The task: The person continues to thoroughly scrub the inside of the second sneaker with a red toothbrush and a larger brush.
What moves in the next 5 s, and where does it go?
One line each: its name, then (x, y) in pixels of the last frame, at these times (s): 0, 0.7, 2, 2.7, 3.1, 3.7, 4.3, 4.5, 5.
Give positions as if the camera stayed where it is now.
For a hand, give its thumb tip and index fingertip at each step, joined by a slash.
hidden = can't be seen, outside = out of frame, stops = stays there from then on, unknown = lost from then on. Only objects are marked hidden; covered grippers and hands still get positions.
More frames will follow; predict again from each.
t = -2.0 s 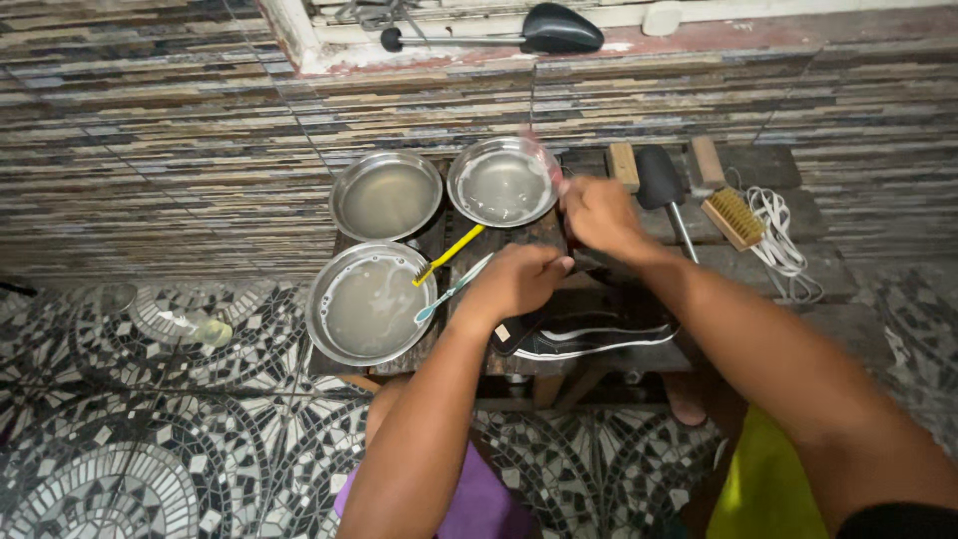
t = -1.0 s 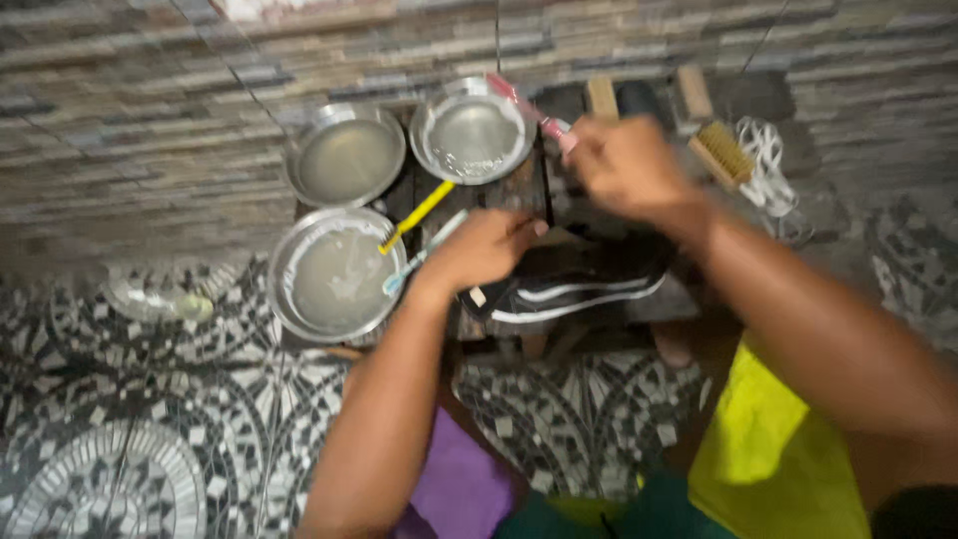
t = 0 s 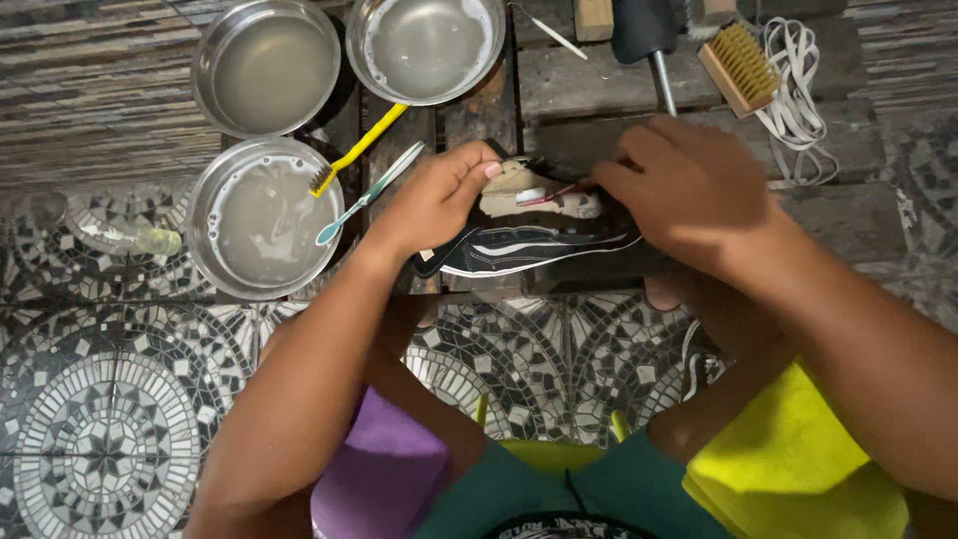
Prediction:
red toothbrush: (576, 187) (565, 184) (588, 175) (522, 185) (561, 182) (579, 180) (575, 177) (539, 177) (538, 175)
left hand: (495, 166)/(486, 186) (496, 166)/(505, 173) (497, 164)/(488, 181) (501, 165)/(509, 172) (503, 174)/(513, 181) (505, 172)/(521, 174) (505, 168)/(526, 167) (508, 167)/(525, 168) (509, 166)/(502, 192)
right hand: (616, 181)/(607, 172) (601, 196)/(610, 200) (679, 182)/(613, 154) (544, 194)/(534, 190) (579, 165)/(610, 198) (644, 199)/(610, 178) (597, 167)/(630, 185) (547, 191)/(585, 187) (565, 167)/(560, 169)

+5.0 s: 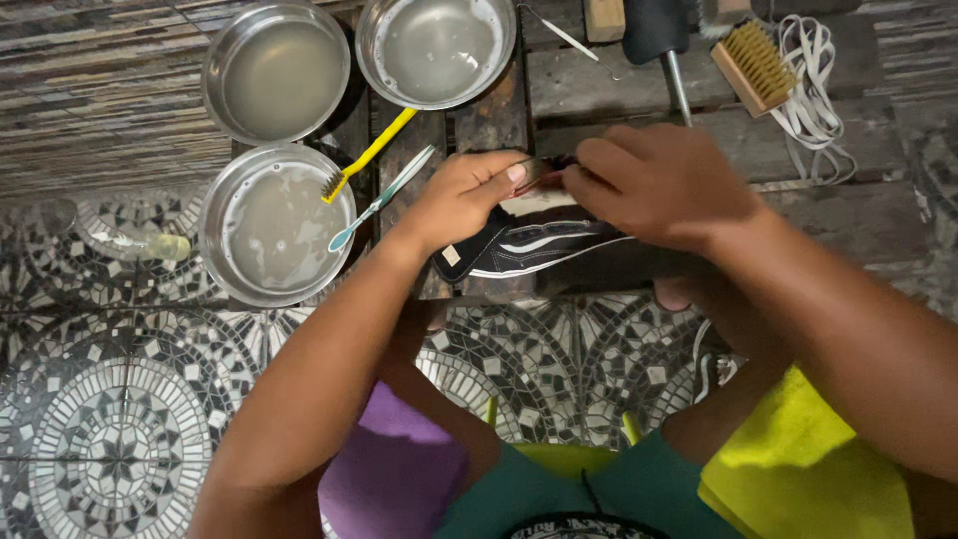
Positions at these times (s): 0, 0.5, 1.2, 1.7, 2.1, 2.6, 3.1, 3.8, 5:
red toothbrush: (554, 178) (544, 178) (567, 180) (547, 186) (536, 190) (553, 191) (565, 186) (540, 179) (588, 166)
left hand: (523, 169)/(515, 195) (525, 168)/(532, 187) (520, 169)/(538, 168) (517, 174)/(536, 175) (518, 171)/(531, 181) (522, 170)/(536, 177) (519, 168)/(527, 187) (529, 170)/(534, 188) (524, 166)/(540, 169)
right hand: (581, 169)/(576, 172) (565, 176)/(565, 175) (578, 164)/(621, 170) (587, 187)/(597, 177) (583, 195)/(548, 186) (587, 186)/(571, 183) (599, 198)/(615, 199) (546, 191)/(572, 184) (658, 152)/(614, 139)

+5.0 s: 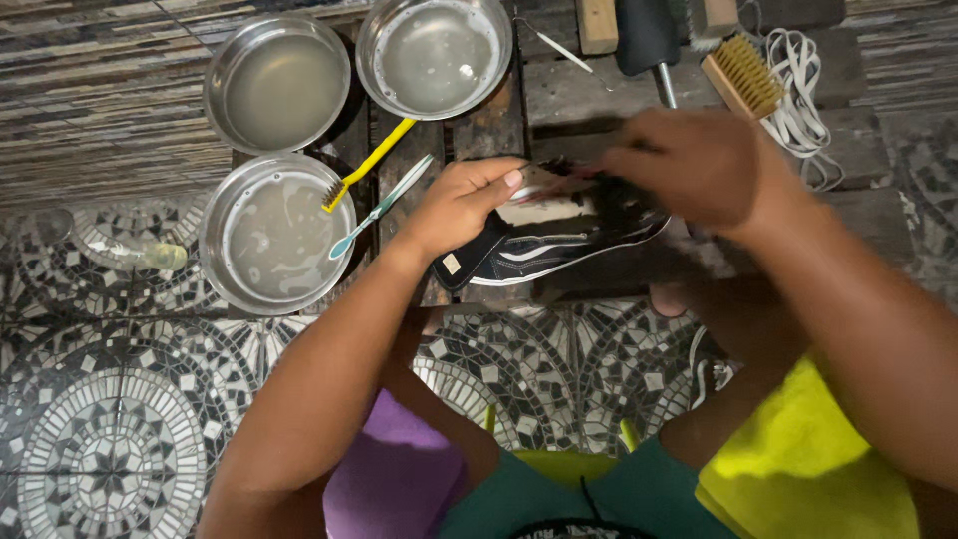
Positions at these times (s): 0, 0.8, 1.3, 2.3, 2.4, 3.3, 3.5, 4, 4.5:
red toothbrush: (581, 177) (564, 176) (568, 174) (578, 174) (600, 175) (590, 171) (630, 161) (622, 162) (594, 179)
right hand: (648, 163)/(605, 151) (605, 157)/(587, 152) (603, 163)/(590, 152) (629, 158)/(602, 153) (620, 147)/(639, 165) (637, 161)/(614, 145) (679, 148)/(705, 156) (675, 138)/(695, 151) (642, 156)/(612, 168)

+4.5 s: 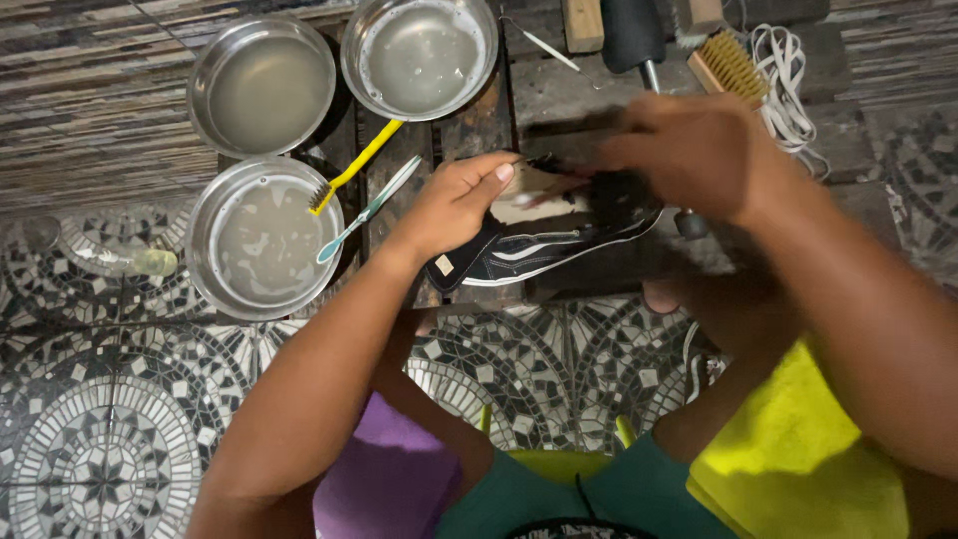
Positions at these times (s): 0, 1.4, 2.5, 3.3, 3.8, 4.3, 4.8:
red toothbrush: (584, 175) (609, 163) (529, 184) (601, 159) (610, 141) (592, 153) (567, 164)
left hand: (505, 173)/(523, 165) (503, 204)/(522, 190) (513, 190)/(517, 198) (505, 171)/(467, 195) (501, 166)/(499, 206) (501, 202)/(536, 174) (500, 202)/(534, 169)
right hand: (631, 151)/(602, 164) (682, 151)/(634, 147) (547, 178)/(562, 186) (638, 142)/(672, 161) (660, 119)/(677, 125) (639, 125)/(636, 130) (594, 138)/(600, 159)

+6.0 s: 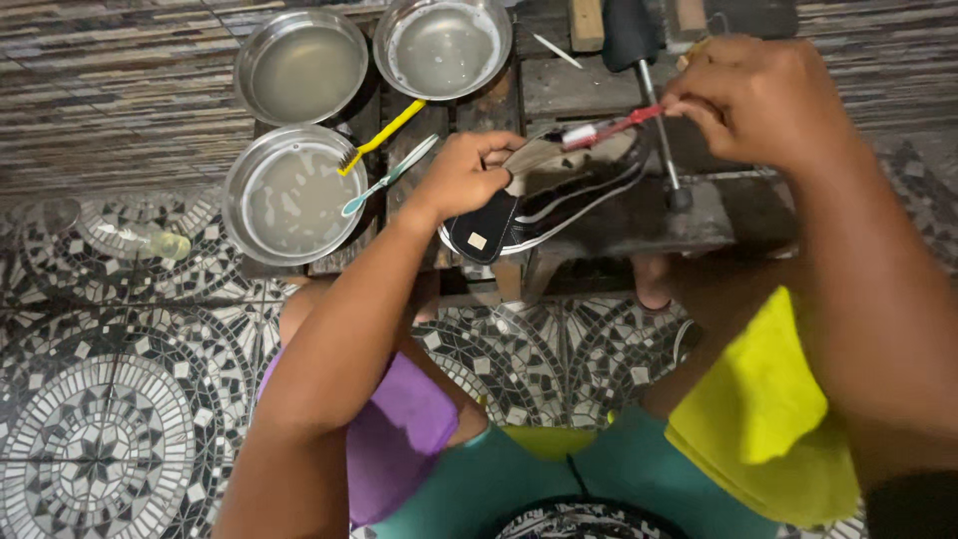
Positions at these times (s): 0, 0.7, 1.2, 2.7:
red toothbrush: (629, 120) (586, 87) (605, 20) (552, 156)
black sneaker with white stripe: (546, 190) (538, 214) (560, 188) (456, 381)
left hand: (498, 175)/(532, 156) (500, 175)/(495, 192) (493, 126)/(457, 132) (495, 353)/(474, 267)
right hand: (686, 101)/(670, 102) (546, 171)/(588, 158) (605, 139)/(617, 104) (509, 310)/(562, 260)

